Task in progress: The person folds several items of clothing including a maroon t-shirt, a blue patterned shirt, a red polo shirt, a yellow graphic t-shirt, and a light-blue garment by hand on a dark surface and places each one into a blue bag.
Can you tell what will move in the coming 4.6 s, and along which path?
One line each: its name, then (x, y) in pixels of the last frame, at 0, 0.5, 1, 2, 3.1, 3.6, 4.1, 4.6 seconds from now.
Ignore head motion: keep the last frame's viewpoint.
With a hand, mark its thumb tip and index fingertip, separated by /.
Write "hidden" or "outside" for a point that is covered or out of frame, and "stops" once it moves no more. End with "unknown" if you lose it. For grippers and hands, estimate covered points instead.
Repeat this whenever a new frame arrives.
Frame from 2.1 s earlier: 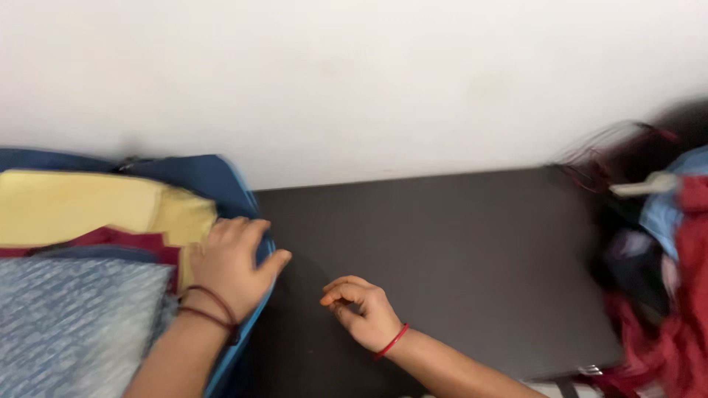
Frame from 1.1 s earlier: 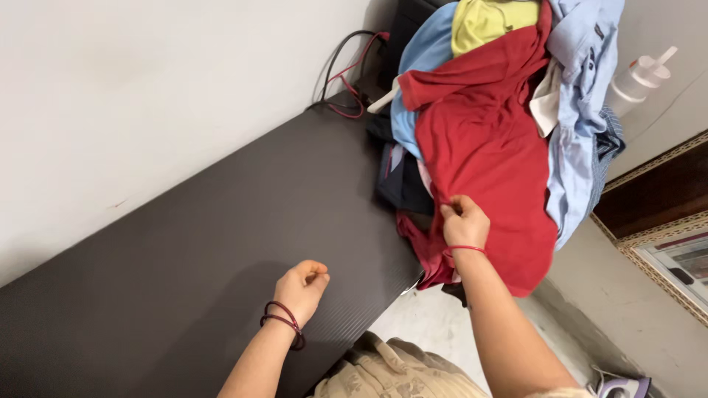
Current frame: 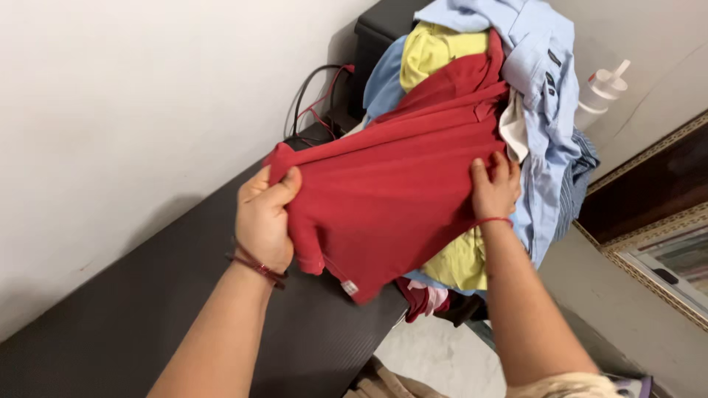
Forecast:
red polo shirt: (398, 182) (265, 185) (213, 298) outside (199, 358) (207, 358) (122, 297) (156, 344)
left hand: (295, 171)/(307, 164) (42, 220)/(64, 201) outside outside outside outside outside outside
right hand: (479, 165)/(497, 157) (478, 141)/(496, 139) (373, 230)/(379, 207) (334, 228)/(287, 220) (356, 260)/(373, 242) (384, 285)/(379, 278) (278, 175)/(272, 175) (338, 218)/(334, 210)

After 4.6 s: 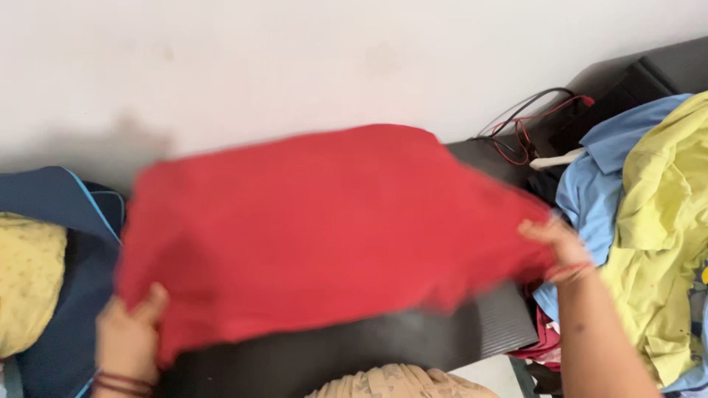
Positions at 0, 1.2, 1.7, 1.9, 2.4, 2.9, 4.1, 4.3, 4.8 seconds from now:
red polo shirt: (315, 232) (326, 238) (327, 244) (327, 244) (329, 252) (337, 280) (342, 237) (337, 273) (332, 267)
left hand: (161, 286)/(157, 287) (190, 288)/(200, 277) (262, 322)/(239, 296) (251, 310)/(237, 299) (204, 331)/(166, 320) (200, 331)/(204, 325) (204, 326)/(183, 317) (183, 365)/(160, 355) (230, 301)/(228, 273)
right hand: (519, 224)/(509, 215) (489, 243)/(475, 242) (458, 254)/(460, 264) (452, 243)/(454, 250) (490, 286)/(508, 278) (535, 299)/(514, 272) (512, 275)/(507, 271) (522, 296)/(520, 294) (441, 251)/(450, 230)

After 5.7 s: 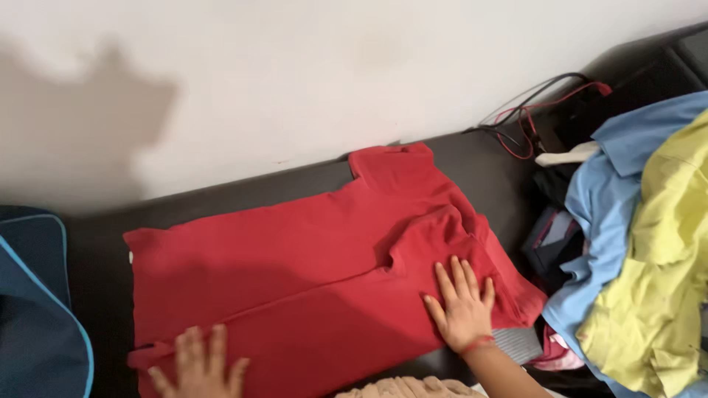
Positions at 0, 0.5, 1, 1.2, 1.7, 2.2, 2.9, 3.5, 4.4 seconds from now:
red polo shirt: (321, 282) (311, 269) (329, 292) (324, 303) (319, 311) (375, 295) (368, 296) (358, 303) (349, 286)
left hand: (233, 340)/(202, 314) (200, 247)/(191, 224) (176, 309)/(173, 296) (175, 336)/(172, 327) (148, 350)/(128, 347) (286, 283)/(275, 274) (254, 318)/(255, 286) (370, 286)/(347, 247) (325, 366)/(337, 320)
right hand: (426, 296)/(439, 262) (421, 155)/(429, 150) (459, 231)/(462, 216) (473, 283)/(475, 277) (504, 298)/(493, 295) (386, 326)/(379, 321) (394, 323)/(391, 316) (421, 322)/(418, 312) (443, 265)/(399, 265)

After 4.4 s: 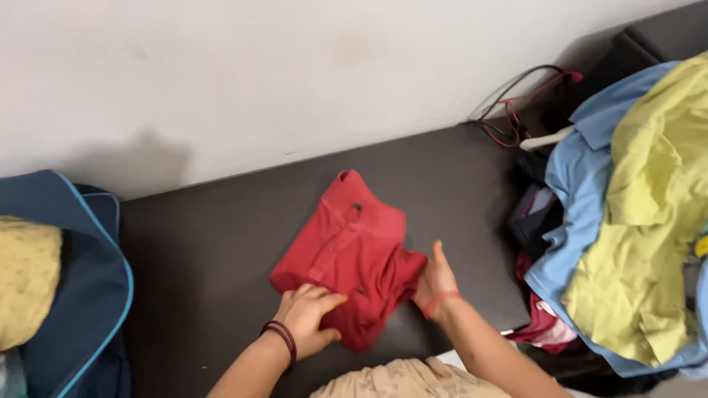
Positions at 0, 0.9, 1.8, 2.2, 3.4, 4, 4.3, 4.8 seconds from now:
red polo shirt: (352, 260) (348, 285) (343, 313) outside outside outside outside outside
blue duffel bag: (64, 287) (64, 287) (64, 287) (64, 287) (64, 287) (12, 395) outside outside
left hand: (331, 328)/(342, 287) (312, 285)/(297, 276) (319, 309)/(320, 287) outside outside outside outside outside
right hand: (437, 239)/(399, 245) (388, 265)/(400, 248) (378, 296)/(371, 277) (179, 330)/(148, 295) outside outside outside outside

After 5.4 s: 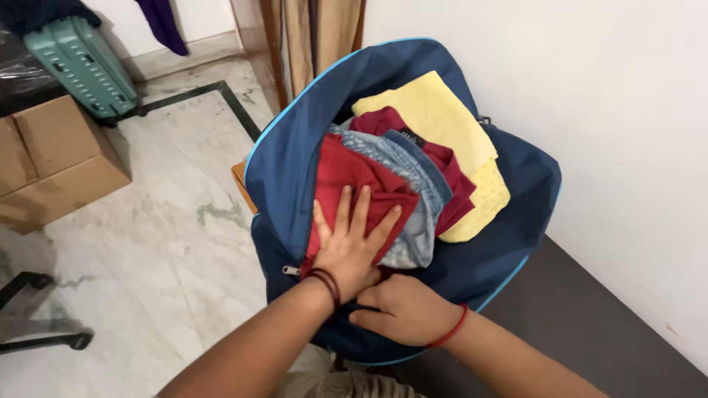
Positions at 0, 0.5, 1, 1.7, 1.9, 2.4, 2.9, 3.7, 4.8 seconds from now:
blue duffel bag: (404, 210) (402, 215) (383, 202) (411, 210) (401, 207) (392, 209) (386, 208) (379, 208) (376, 200)
left hand: (380, 266)/(400, 203) (383, 293)/(395, 264) (318, 258)/(282, 258) (361, 205)/(336, 210) (377, 136)/(371, 135) (358, 104)/(365, 89) (351, 111)/(354, 99) (364, 97)/(375, 93) (488, 51)/(486, 52)
right hand: (358, 321)/(371, 318) (371, 323)/(381, 307) (525, 205)/(544, 212) (590, 204)/(593, 241) (554, 158)/(565, 193) (487, 234)/(509, 232) (446, 258)/(451, 237) (435, 252)/(450, 207) (430, 259)/(435, 199)

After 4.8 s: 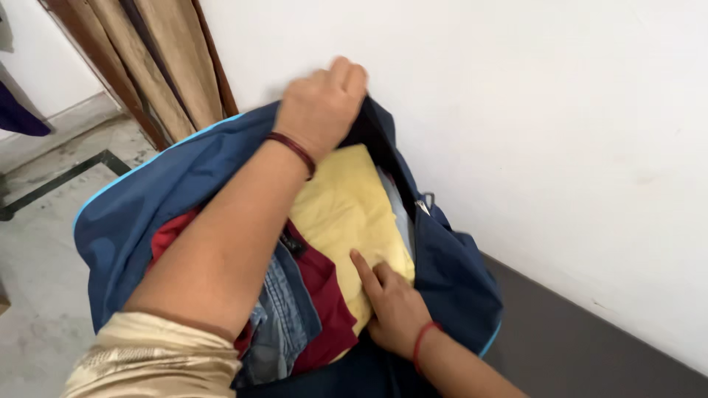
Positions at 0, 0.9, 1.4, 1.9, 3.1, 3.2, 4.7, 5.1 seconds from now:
blue duffel bag: (293, 265) (269, 255) (376, 226) stops
left hand: (352, 83)/(349, 86) (323, 204)/(309, 178) (357, 189)/(346, 182) (677, 385)/(669, 381) outside outside outside (495, 321)/(504, 310)
right hand: (368, 315)/(354, 249) (468, 250)/(463, 229) (497, 289)/(497, 271) outside outside outside outside outside

